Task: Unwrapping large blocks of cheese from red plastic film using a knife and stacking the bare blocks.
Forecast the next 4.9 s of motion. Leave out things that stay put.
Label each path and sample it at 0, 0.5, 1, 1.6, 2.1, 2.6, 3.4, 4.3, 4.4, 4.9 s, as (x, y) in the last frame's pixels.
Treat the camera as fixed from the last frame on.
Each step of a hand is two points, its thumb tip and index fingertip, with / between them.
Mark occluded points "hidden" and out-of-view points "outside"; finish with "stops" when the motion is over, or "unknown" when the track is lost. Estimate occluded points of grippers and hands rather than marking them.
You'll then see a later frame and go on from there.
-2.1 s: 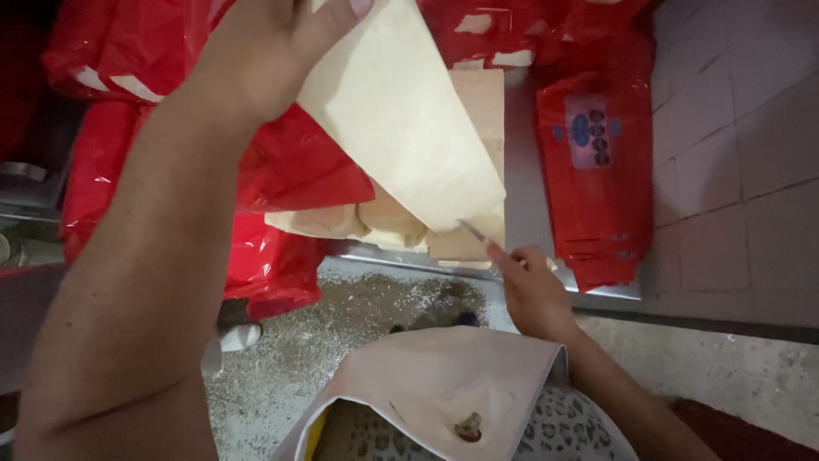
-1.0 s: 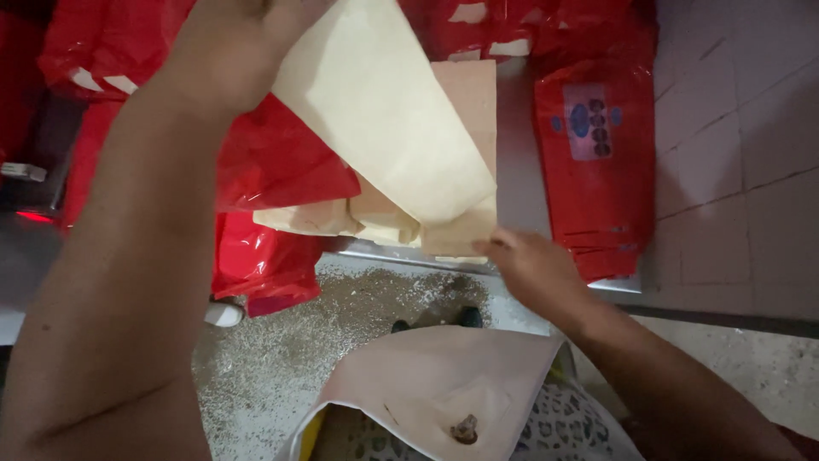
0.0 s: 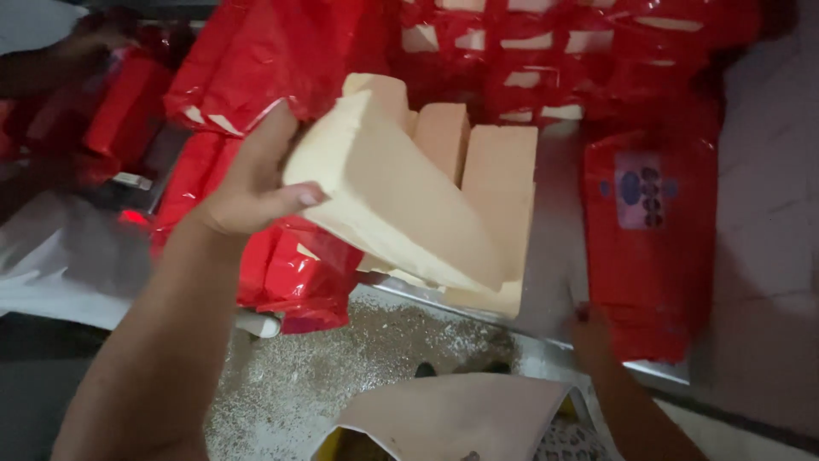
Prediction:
pale cheese block: (390, 192) (484, 222) (611, 249) (529, 250) (453, 263) (485, 257) (508, 218) (472, 201) (357, 209) (156, 306)
red plastic bag: (301, 83) (374, 90) (281, 155) (331, 157) (408, 127) (554, 107) (544, 182) (525, 177) (434, 186) (233, 302)
black-handled knife: (578, 307) (571, 327) stops
left hand: (318, 191)/(331, 105) (324, 109)/(380, 84) (249, 157)/(245, 119) (359, 189)/(351, 178) (442, 220)/(496, 153) (444, 194)/(411, 174) (416, 292)/(424, 281) (381, 358)/(367, 250) (274, 360)/(264, 248) (149, 331)/(171, 296)
right hand: (572, 320)/(574, 312) (492, 268)/(562, 116) (751, 327)/(787, 204) (614, 330)/(658, 223) (555, 157)/(557, 45) (601, 214)/(611, 178) (505, 328)/(485, 296) (493, 290)/(511, 245) (412, 298)/(408, 262) (141, 340)/(154, 325)

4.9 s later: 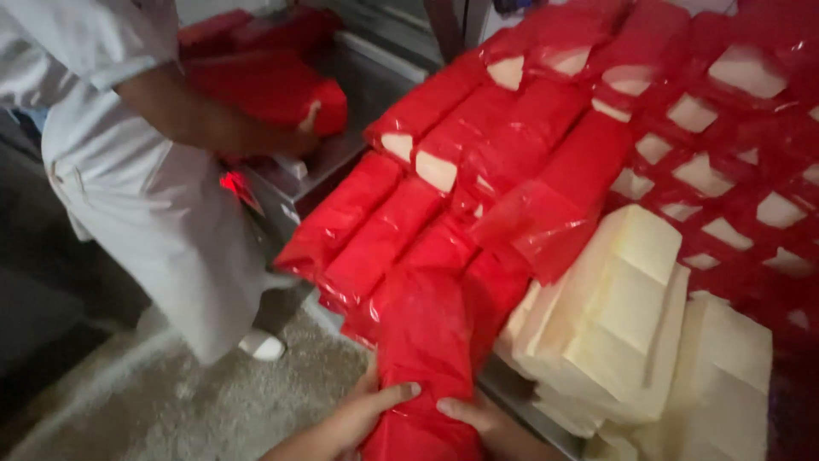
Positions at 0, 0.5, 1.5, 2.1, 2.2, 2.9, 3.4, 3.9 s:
pale cheese block: (425, 352) (428, 260) hidden hidden hidden hidden hidden hidden
red plastic bag: (425, 359) (423, 272) (409, 258) stops
red plastic bag: hidden hidden (760, 440) (813, 447) outside outside outside outside
left hand: (418, 381)/(407, 336) (404, 306)/(390, 248) outside outside outside outside outside outside
right hand: (438, 399)/(411, 371) (465, 450)/(455, 436) outside outside outside outside outside outside

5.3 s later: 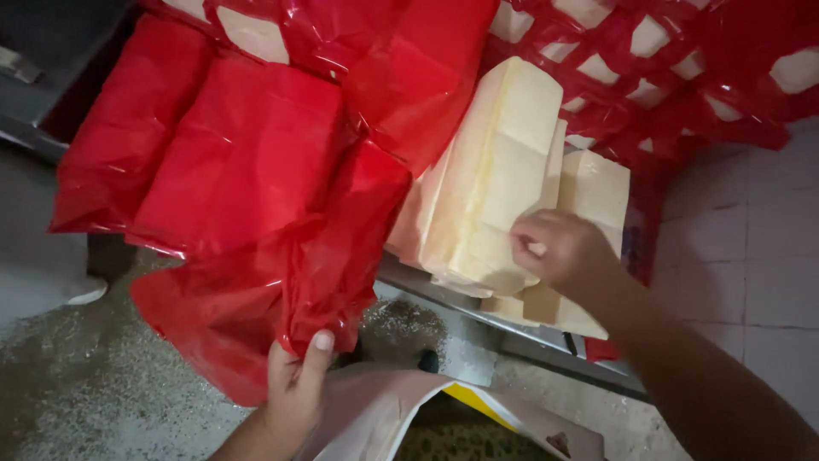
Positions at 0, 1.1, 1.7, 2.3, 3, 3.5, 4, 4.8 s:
red plastic bag: (250, 307) (342, 246) (364, 259) (369, 266) stops
pale cheese block with yellow patch: (502, 173) (549, 192) stops
left hand: (323, 335)/(332, 315) (471, 296)/(462, 265) (481, 305)/(476, 263) (487, 315)/(482, 264) (483, 316)/(473, 265) (480, 316)/(475, 268) (483, 316)/(477, 261) (480, 317)/(477, 260)
right hand: (522, 232)/(524, 242) (618, 304)/(609, 328) (551, 240)/(564, 246) (561, 240)/(576, 246) (596, 260)/(599, 255) (572, 258)/(571, 258) (560, 262)/(567, 270) (566, 261)/(556, 264)

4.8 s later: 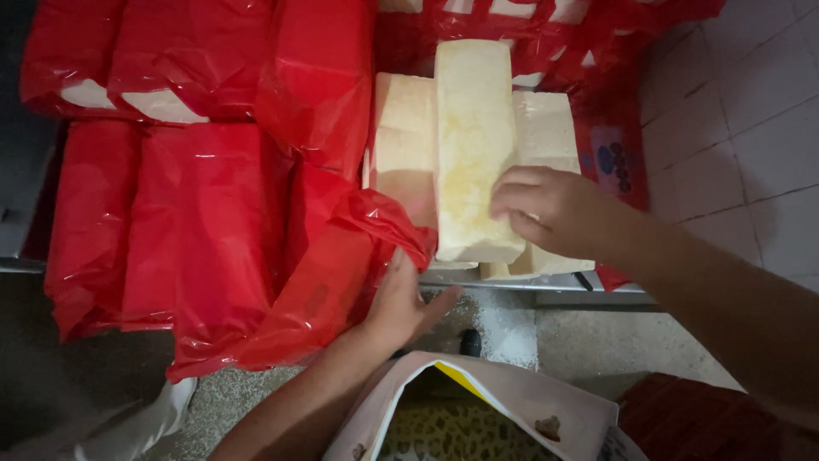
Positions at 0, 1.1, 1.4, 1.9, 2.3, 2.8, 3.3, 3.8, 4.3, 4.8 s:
red plastic bag: (326, 282) (329, 281) (327, 280) (329, 282) (328, 280) (327, 281) (327, 279) (328, 281) (325, 279) (333, 263)
left hand: (448, 294)/(428, 241) (446, 295)/(424, 246) (447, 293)/(423, 243) (447, 293)/(425, 244) (444, 294)/(425, 247) (446, 294)/(424, 245) (450, 300)/(426, 252) (453, 300)/(426, 252) (450, 299)/(421, 255) (455, 262)/(436, 213)
right hand: (498, 216)/(491, 222) (477, 222)/(484, 219) (477, 220)/(482, 220) (498, 222)/(496, 233) (477, 227)/(479, 226) (477, 223)/(481, 221) (475, 287)/(482, 259) (471, 255)/(474, 239) (482, 250)/(473, 244) (501, 257)/(506, 229)

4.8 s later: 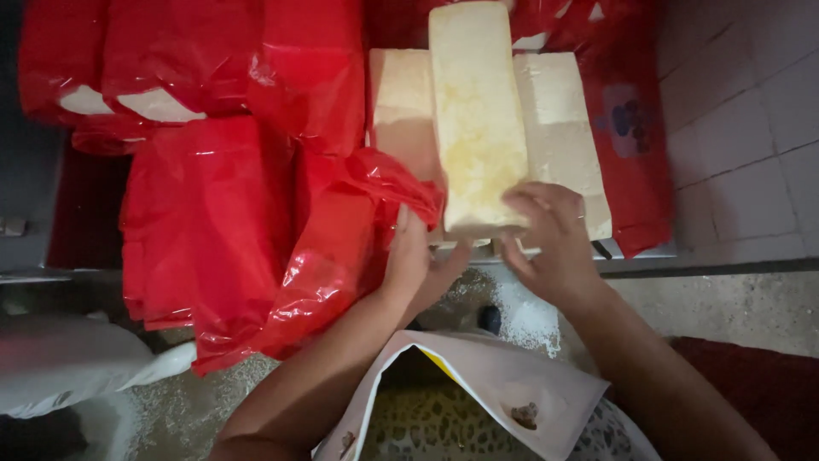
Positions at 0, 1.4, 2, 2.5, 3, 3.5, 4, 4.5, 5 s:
black-handled knife: (600, 248) (600, 248) (600, 248) (602, 237) (659, 229) (537, 215) (479, 263) (516, 242) (497, 274)
red plastic bag: (335, 250) (368, 243) (371, 252) (364, 289) (346, 149) (412, 78) (402, 82) (413, 75) (422, 77)
pale cheese block with yellow patch: (477, 119) (477, 119) (477, 119) (477, 119) (477, 119) (490, 160) (491, 161) (491, 156) (495, 153)
left hand: (459, 239)/(436, 190) (479, 224)/(451, 221) (427, 262)/(429, 233) (382, 297)/(390, 274) (417, 182)/(411, 172) (497, 140)/(509, 118) (497, 137)/(506, 115) stops
right hand: (506, 231)/(510, 201) (515, 229)/(513, 203) (648, 212)/(640, 204) (589, 242)/(600, 246) (648, 246)/(654, 239) (564, 266)/(550, 225) (476, 262)/(475, 262) (473, 294)/(478, 269) (493, 300)/(499, 271)

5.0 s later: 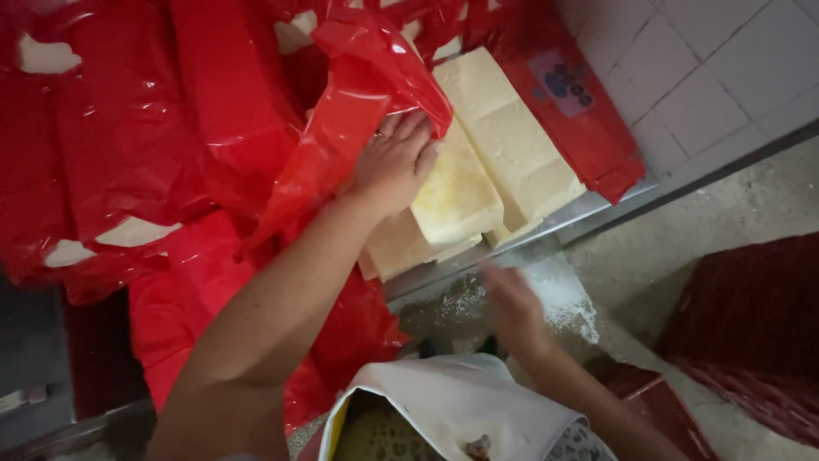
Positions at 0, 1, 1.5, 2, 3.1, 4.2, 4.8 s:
black-handled knife: (486, 266) (627, 160) (563, 170) (584, 194) hidden hidden hidden
red plastic bag: (348, 122) (327, 141) (358, 276) (351, 300) (229, 170) (255, 120) (258, 128)
pale cheese block with yellow patch: (442, 160) (423, 141) (417, 134) (418, 144) (434, 55) (435, 62) (435, 63)
left hand: (436, 149)/(433, 128) (429, 152)/(413, 125) (472, 236)/(416, 236) (443, 268)/(417, 283) outside outside/(358, 4) outside/(361, 9)
right hand: (493, 292)/(486, 263) (621, 188)/(625, 173) (567, 180)/(572, 169) (584, 134)/(590, 100) outside (467, 97)/outside (493, 206)/(490, 200)

